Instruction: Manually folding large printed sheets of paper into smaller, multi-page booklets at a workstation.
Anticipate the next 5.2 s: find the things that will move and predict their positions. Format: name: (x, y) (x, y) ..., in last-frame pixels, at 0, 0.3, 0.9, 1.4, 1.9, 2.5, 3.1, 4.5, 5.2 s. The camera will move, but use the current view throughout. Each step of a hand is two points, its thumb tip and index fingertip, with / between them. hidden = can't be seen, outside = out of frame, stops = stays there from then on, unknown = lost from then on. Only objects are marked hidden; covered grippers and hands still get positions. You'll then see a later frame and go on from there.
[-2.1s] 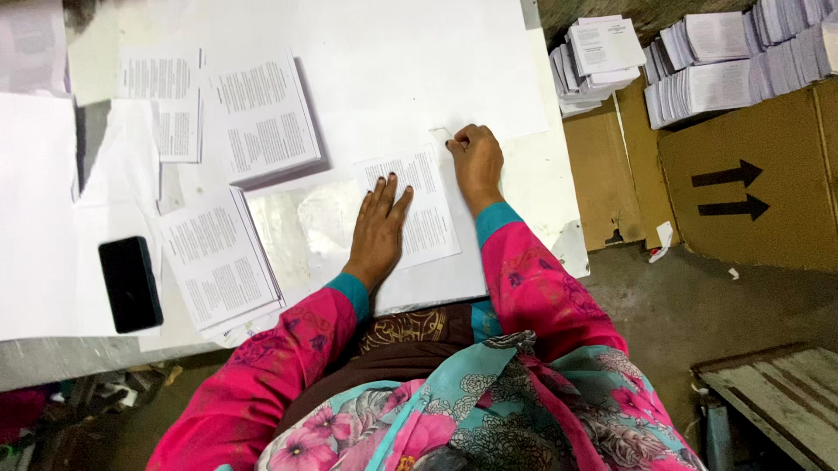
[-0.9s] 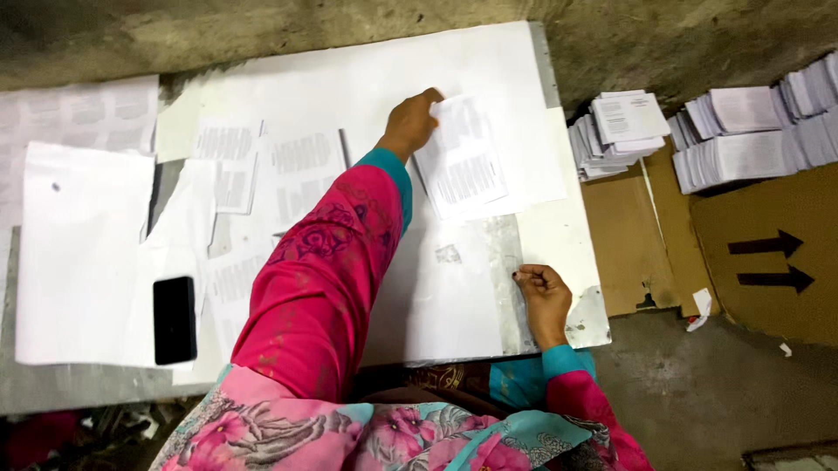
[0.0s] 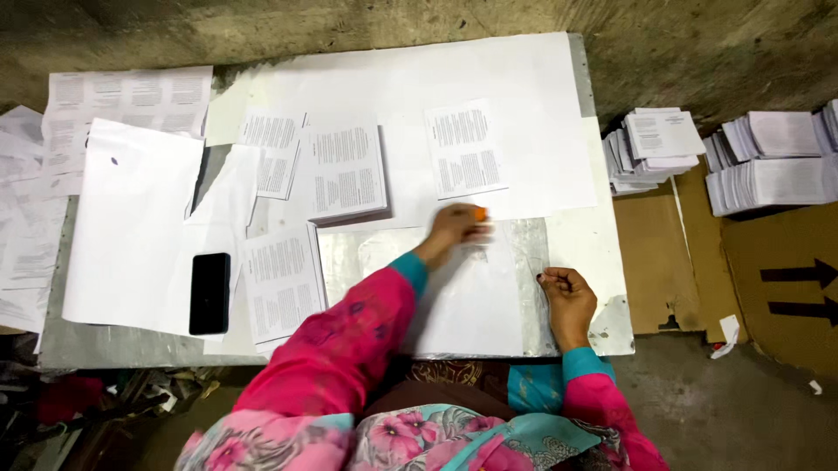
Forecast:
folded printed sheet with chapter headings: (344, 169) (344, 169) (322, 173) (445, 252) (459, 295) (460, 310) (454, 283) (448, 284) (442, 282)
left hand: (483, 214)/(482, 211) (313, 187)/(287, 182) (294, 211)/(282, 211) (397, 282)/(387, 276) (455, 321)/(447, 290) (439, 320)/(444, 285) (410, 287)/(404, 267) (456, 313)/(446, 268) (375, 318)/(363, 291)
right hand: (541, 279)/(547, 272) (547, 268)/(551, 262) (526, 258)/(540, 246) (486, 268)/(487, 258) (460, 298)/(460, 293) (451, 309)/(455, 293) (478, 287)/(485, 271) (520, 282)/(521, 272) (515, 281)/(518, 270)

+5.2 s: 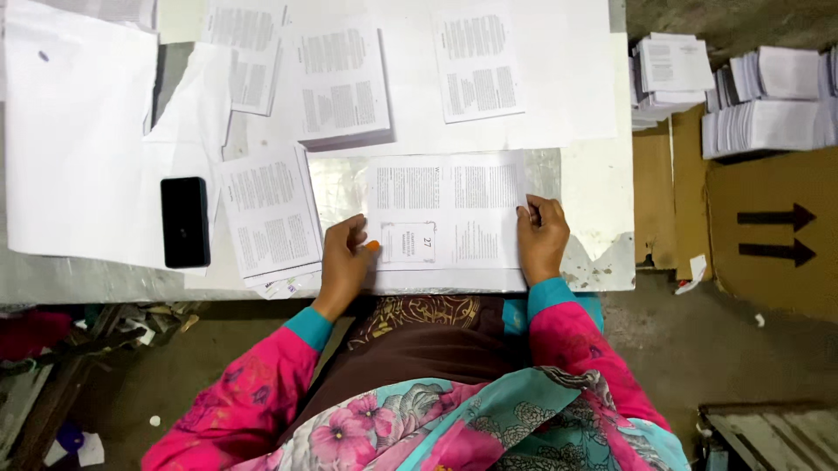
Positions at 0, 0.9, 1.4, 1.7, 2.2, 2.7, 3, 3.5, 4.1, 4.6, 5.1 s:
folded printed sheet with chapter headings: (445, 212) (436, 217) (469, 209) (486, 191) (447, 208) (448, 206) (450, 207) (450, 206) stops
left hand: (374, 248)/(360, 220) (370, 205)/(370, 192) (473, 142)/(491, 134) (426, 212)/(435, 201) (417, 231)/(422, 221) (415, 227)/(421, 199) (415, 228)/(419, 200) (416, 228)/(419, 201) (416, 228)/(419, 201) (392, 214)/(414, 205) (395, 203)/(411, 207)
right hand: (523, 211)/(528, 199) (503, 239)/(519, 227) (517, 207)/(528, 185) (541, 216)/(550, 215) (459, 256)/(453, 242) (453, 258)/(443, 243) (454, 257)/(443, 243) (453, 257)/(441, 244) (453, 256)/(442, 243) (453, 257)/(442, 243) (440, 250)/(430, 230)

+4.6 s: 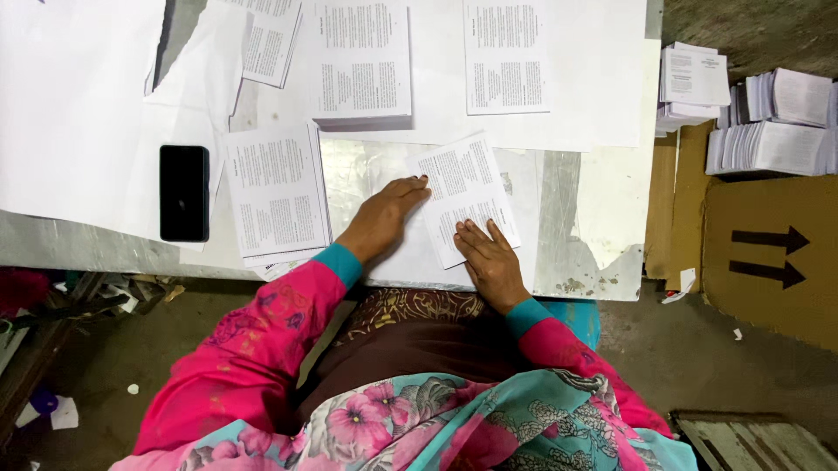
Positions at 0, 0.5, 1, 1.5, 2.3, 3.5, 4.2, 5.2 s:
folded printed sheet with chapter headings: (466, 199) (463, 194) (459, 194) (461, 196) (461, 198) (460, 185) stops
left hand: (405, 203)/(429, 195) (410, 192)/(425, 197) (411, 190)/(423, 196) (416, 196)/(424, 196) (421, 225)/(429, 216) (432, 227)/(429, 212) (432, 196)/(426, 198) (421, 189)/(442, 166)
right hand: (462, 252)/(453, 237) (450, 243)/(442, 222) (460, 220)/(453, 211) (454, 237)/(439, 224) (501, 218)/(522, 190) (490, 203)/(492, 197) (612, 175)/(557, 180) (469, 199)/(484, 170)

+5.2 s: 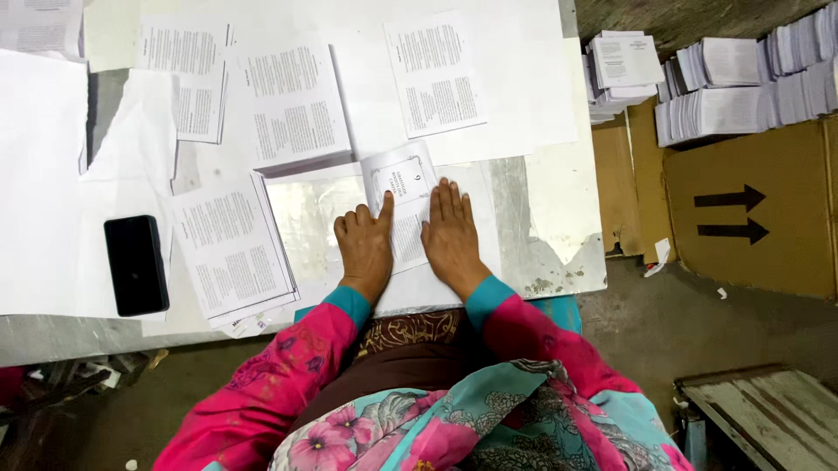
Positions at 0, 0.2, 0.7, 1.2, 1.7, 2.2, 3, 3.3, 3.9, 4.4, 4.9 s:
left hand: (374, 221)/(390, 195) (373, 220)/(390, 194) (374, 222)/(389, 194) (374, 222)/(389, 196) (371, 221)/(388, 198) (370, 217)/(354, 195) (371, 220)/(370, 214) (372, 221)/(368, 216) (365, 220)/(367, 214) (371, 218)/(357, 181) (374, 213)/(386, 193)
right hand: (424, 221)/(434, 191) (418, 195)/(426, 162) (443, 219)/(434, 187) (470, 268)/(455, 240) (511, 239)/(499, 231) (458, 242)/(460, 230) (447, 251)/(457, 229) (453, 250)/(459, 230) (455, 255)/(458, 233) (446, 270)/(449, 243) (443, 273)/(450, 240)

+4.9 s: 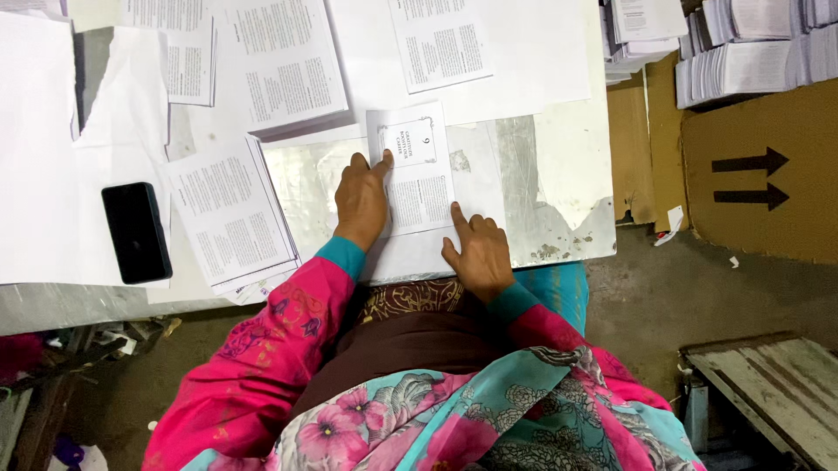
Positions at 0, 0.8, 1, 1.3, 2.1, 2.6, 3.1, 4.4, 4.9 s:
folded printed sheet with chapter headings: (411, 169) (409, 170) (410, 169) (410, 170) (416, 179) (420, 178) (417, 178) (411, 188) (427, 218)
small clear creasing tool: hidden hidden hidden hidden (529, 167) (447, 210) (455, 105) (516, 181) hidden
left hand: (375, 179)/(386, 157) (372, 182)/(386, 157) (372, 181)/(386, 157) (373, 183)/(386, 158) (375, 189)/(395, 169) (381, 193)/(396, 166) (382, 195)/(393, 168) (368, 193)/(376, 174) (394, 224)/(402, 218)
right hand: (446, 240)/(454, 206) (453, 149)/(443, 112) (463, 176)/(447, 146) (475, 238)/(458, 209) (527, 173)/(538, 164) (466, 216)/(463, 204) (469, 120)/(472, 110) (515, 191)/(521, 177) (477, 235)/(463, 231)

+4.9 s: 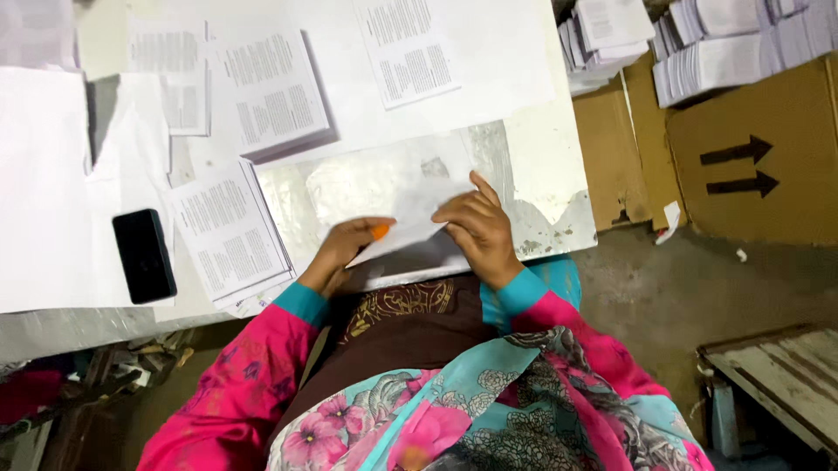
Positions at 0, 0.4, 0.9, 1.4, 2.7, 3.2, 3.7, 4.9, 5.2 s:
folded printed sheet with chapter headings: (406, 216) (418, 231) (421, 222) (415, 213) (457, 50) (436, 135) (399, 26) (387, 33) (387, 33)
folded printed sheet: (272, 92) (272, 92) (272, 92) (272, 92) (272, 92) (272, 92) (272, 92) (377, 161) (399, 172)
left hand: (380, 227)/(388, 222) (346, 220)/(368, 251) (382, 243)/(377, 234) (375, 224)/(369, 216) (418, 98)/(412, 95) (414, 141)/(417, 133) (380, 67)/(357, 29) (326, 190)/(315, 180) (344, 206)/(334, 194)
right hand: (446, 222)/(434, 220) (453, 198)/(459, 191) (463, 190)/(463, 188) (458, 201)/(456, 191) (467, 157)/(476, 125) (481, 151)/(479, 122) (485, 152)/(493, 128) (429, 179)/(424, 160) (449, 191)/(442, 182)

